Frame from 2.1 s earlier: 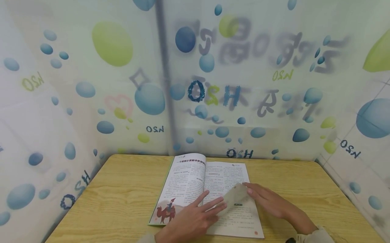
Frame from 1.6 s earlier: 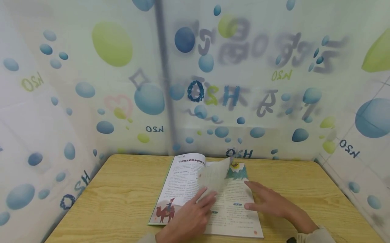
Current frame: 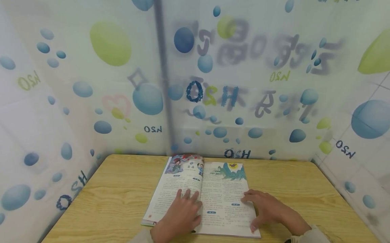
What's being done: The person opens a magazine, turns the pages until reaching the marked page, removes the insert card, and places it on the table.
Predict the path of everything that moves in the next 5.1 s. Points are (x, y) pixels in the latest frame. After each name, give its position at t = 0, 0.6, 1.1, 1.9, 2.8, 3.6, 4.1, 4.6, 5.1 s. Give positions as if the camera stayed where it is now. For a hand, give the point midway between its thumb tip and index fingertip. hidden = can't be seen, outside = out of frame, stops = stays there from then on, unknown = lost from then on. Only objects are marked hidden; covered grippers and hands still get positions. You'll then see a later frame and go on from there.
left hand: (197, 212) (197, 212) (202, 215) (201, 216) (212, 215) (205, 224) (200, 221) (198, 216) (197, 215)
right hand: (242, 214) (242, 214) (239, 210) (238, 203) (240, 190) (243, 208) (243, 218) stops

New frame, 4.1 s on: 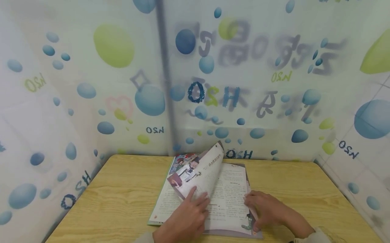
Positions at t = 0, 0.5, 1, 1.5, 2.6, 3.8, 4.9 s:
right hand: (244, 218) (244, 218) (244, 218) (244, 217) (237, 197) (242, 196) (243, 217)

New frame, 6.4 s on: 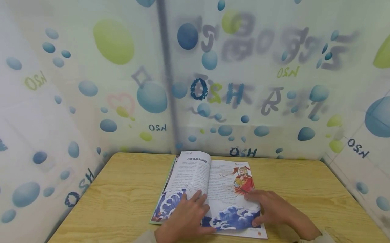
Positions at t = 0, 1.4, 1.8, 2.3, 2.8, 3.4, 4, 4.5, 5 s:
left hand: (209, 221) (221, 225) (215, 223) (206, 218) (203, 218) (202, 214) (200, 212) (207, 218) (207, 219)
right hand: (244, 210) (244, 181) (244, 193) (245, 213) (245, 215) (245, 215) (244, 214) (242, 207) (239, 201)

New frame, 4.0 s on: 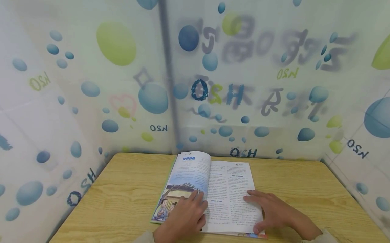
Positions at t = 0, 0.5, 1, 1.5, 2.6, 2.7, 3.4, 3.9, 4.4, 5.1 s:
left hand: (201, 211) (207, 218) (207, 219) (205, 215) (212, 214) (210, 213) (201, 208) (198, 208) stops
right hand: (244, 213) (242, 207) (239, 200) (239, 192) (243, 197) (243, 201) (244, 209) (244, 210) (244, 210) (222, 190)

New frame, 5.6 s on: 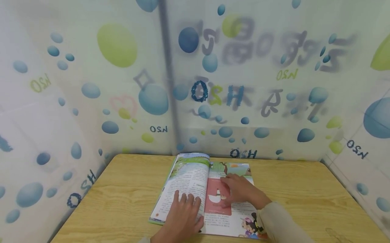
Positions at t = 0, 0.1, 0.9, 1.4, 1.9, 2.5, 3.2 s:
pink card with goose picture: (218, 196) (218, 196) (219, 197) (220, 200) (232, 195) (261, 187) (285, 196)
right hand: (217, 192) (217, 192) (219, 188) (222, 184) (234, 177) (264, 171) (288, 180)

